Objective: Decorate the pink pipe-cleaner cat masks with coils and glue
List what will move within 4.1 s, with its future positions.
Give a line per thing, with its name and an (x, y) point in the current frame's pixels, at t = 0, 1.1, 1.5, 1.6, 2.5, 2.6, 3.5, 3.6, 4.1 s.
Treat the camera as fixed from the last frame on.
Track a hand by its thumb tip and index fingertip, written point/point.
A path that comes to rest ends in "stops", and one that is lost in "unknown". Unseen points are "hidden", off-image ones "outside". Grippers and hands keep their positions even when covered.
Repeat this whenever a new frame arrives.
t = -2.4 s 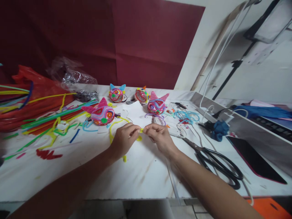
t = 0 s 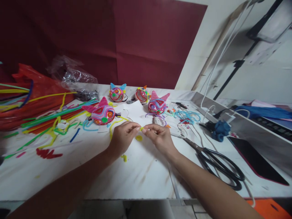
left hand: (138, 127)/(140, 129) (134, 124)/(137, 123) (140, 129)/(140, 132) (140, 130)/(140, 131) (138, 130)/(142, 134) (138, 130)/(141, 132) (142, 129)/(139, 129) (140, 128)/(139, 130) (139, 132)/(140, 134)
right hand: (139, 129)/(142, 132) (140, 129)/(145, 130) (140, 129)/(143, 130) (140, 128)/(143, 130) (145, 132)/(141, 135) (144, 131)/(142, 135) (140, 127)/(143, 129) (138, 129)/(142, 131) (144, 132)/(144, 136)

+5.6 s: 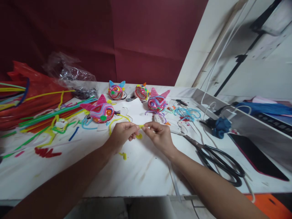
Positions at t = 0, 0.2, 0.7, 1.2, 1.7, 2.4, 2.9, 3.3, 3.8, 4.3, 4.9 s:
left hand: (140, 127)/(138, 133) (139, 128)/(139, 133) (135, 130)/(136, 130) (131, 129)/(135, 130) (137, 124)/(139, 125) (141, 127)/(139, 129) (138, 128)/(141, 131) (139, 126)/(140, 127) (139, 125)/(139, 126) (140, 126)/(137, 127) (142, 129)/(138, 131)
right hand: (143, 127)/(143, 130) (143, 130)/(141, 133) (140, 131)/(140, 134) (136, 133)/(141, 136) (141, 130)/(143, 132) (141, 123)/(141, 129) (142, 130)/(142, 135) (139, 127)/(142, 131) (140, 123)/(142, 128) (142, 128)/(140, 122) (141, 130)/(138, 129)

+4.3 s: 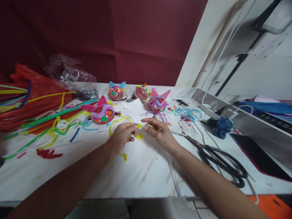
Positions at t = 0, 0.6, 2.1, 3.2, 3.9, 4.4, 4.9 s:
left hand: (140, 127)/(138, 128) (143, 130)/(138, 132) (141, 128)/(136, 127) (146, 132)/(140, 129) stops
right hand: (143, 129)/(141, 123) (142, 131)/(139, 130) (142, 130)/(145, 123) (144, 125)/(147, 123) (144, 125)/(149, 124) (144, 125)/(148, 125) (147, 126)/(148, 127)

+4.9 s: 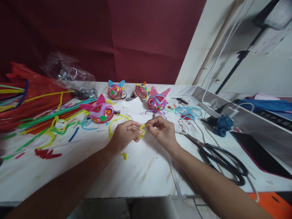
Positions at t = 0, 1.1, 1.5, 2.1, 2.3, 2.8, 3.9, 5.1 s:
left hand: (144, 132)/(139, 128) (145, 132)/(137, 124) (144, 134)/(140, 128) (142, 131)/(140, 132) (142, 131)/(140, 131) (141, 131)/(139, 133) (141, 129)/(144, 131) (143, 130)/(141, 131)
right hand: (146, 125)/(147, 126) (141, 128)/(142, 130) (139, 129)/(141, 132) (140, 129)/(144, 131) (141, 129)/(144, 131) (145, 128)/(140, 129) (144, 133)/(147, 132) (142, 132)/(143, 133)

